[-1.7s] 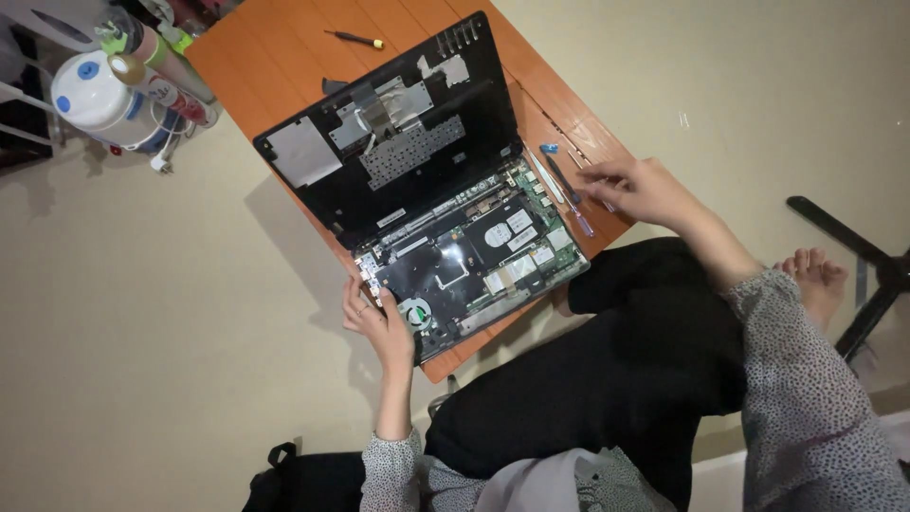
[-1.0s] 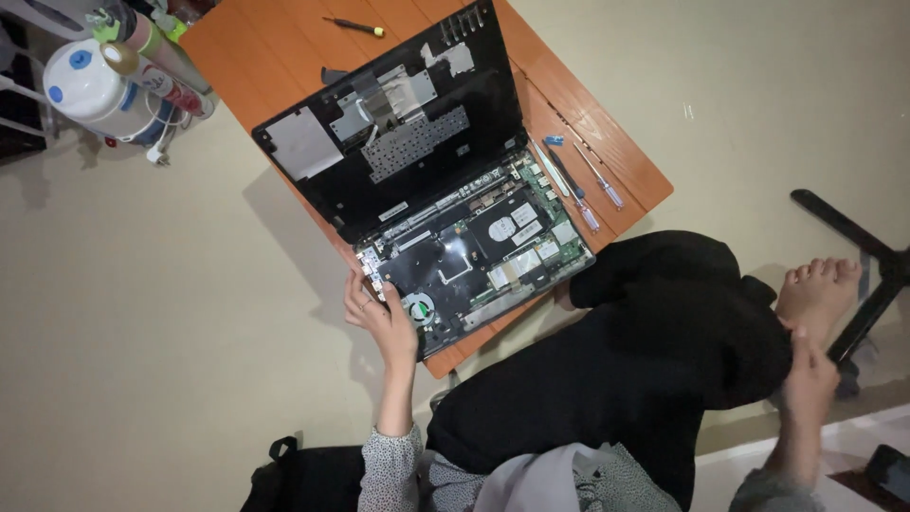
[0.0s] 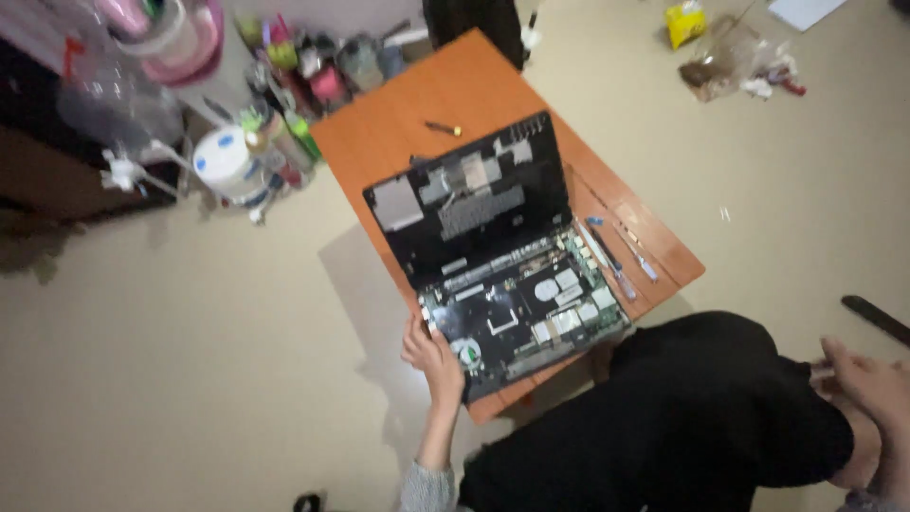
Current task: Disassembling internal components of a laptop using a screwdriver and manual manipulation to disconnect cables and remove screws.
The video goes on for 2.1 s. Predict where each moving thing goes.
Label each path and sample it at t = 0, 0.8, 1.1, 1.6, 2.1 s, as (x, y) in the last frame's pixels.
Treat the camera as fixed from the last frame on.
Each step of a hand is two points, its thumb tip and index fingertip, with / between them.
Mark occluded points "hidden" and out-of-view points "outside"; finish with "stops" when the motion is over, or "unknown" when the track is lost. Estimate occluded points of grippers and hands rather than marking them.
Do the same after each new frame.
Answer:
right hand: (827, 343)/(830, 362) (531, 260)/(522, 239) (563, 245)/(558, 215) (565, 254)/(560, 230) (575, 207)/(584, 140)

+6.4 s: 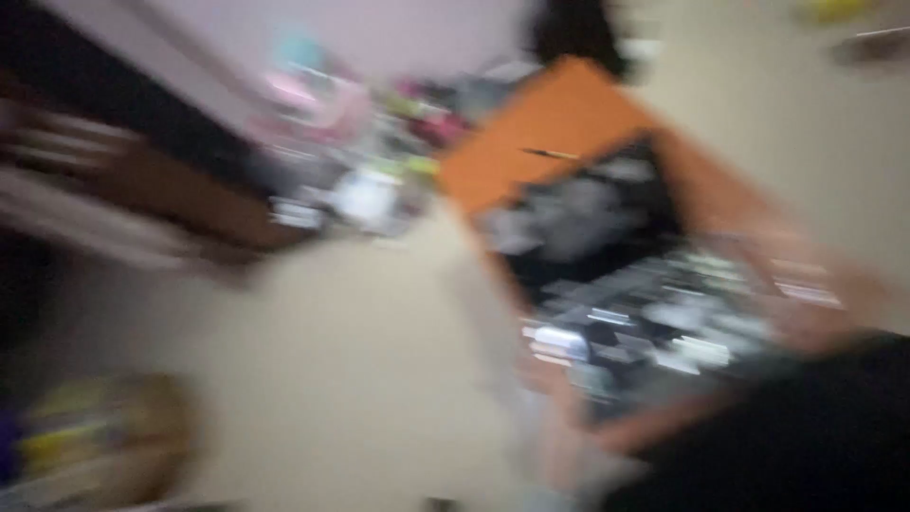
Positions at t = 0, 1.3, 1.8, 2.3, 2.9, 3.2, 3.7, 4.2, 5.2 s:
screwdriver with clear purple handle: hidden hidden hidden (874, 248) (874, 248) (874, 248) (860, 242) stops
left hand: (448, 325)/(424, 321) (216, 333)/(180, 335) (526, 322)/(500, 315) (608, 325)/(576, 313) (608, 332)/(577, 321) stops

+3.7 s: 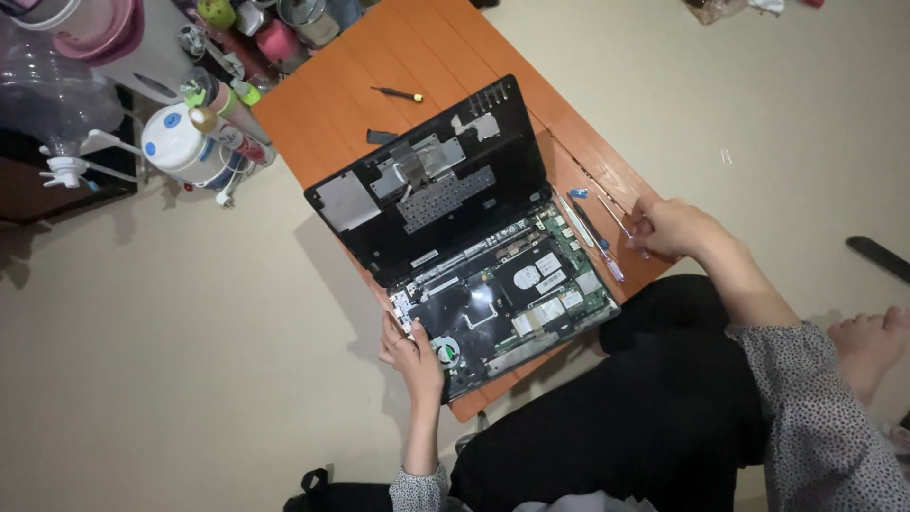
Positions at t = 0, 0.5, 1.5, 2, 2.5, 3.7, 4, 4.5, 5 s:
right hand: (634, 247)/(639, 224) (630, 262)/(639, 228) (631, 269)/(636, 228) (639, 267)/(643, 231) (627, 260)/(642, 232) (635, 230)/(630, 223) (638, 229)/(632, 221) (629, 225)/(627, 217) (631, 222)/(629, 214)

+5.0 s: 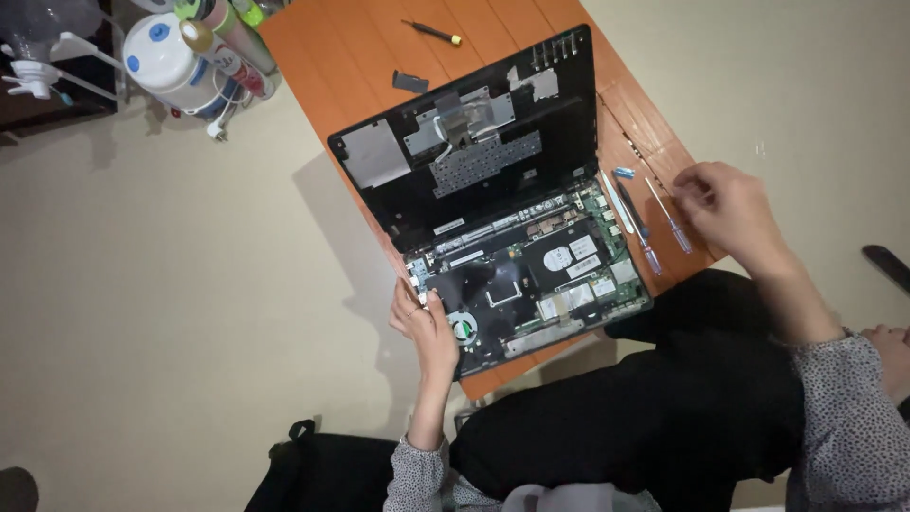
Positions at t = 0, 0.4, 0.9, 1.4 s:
right hand: (684, 198)/(682, 188) (700, 216)/(696, 204) (700, 212)/(693, 198) (704, 217)/(698, 207)

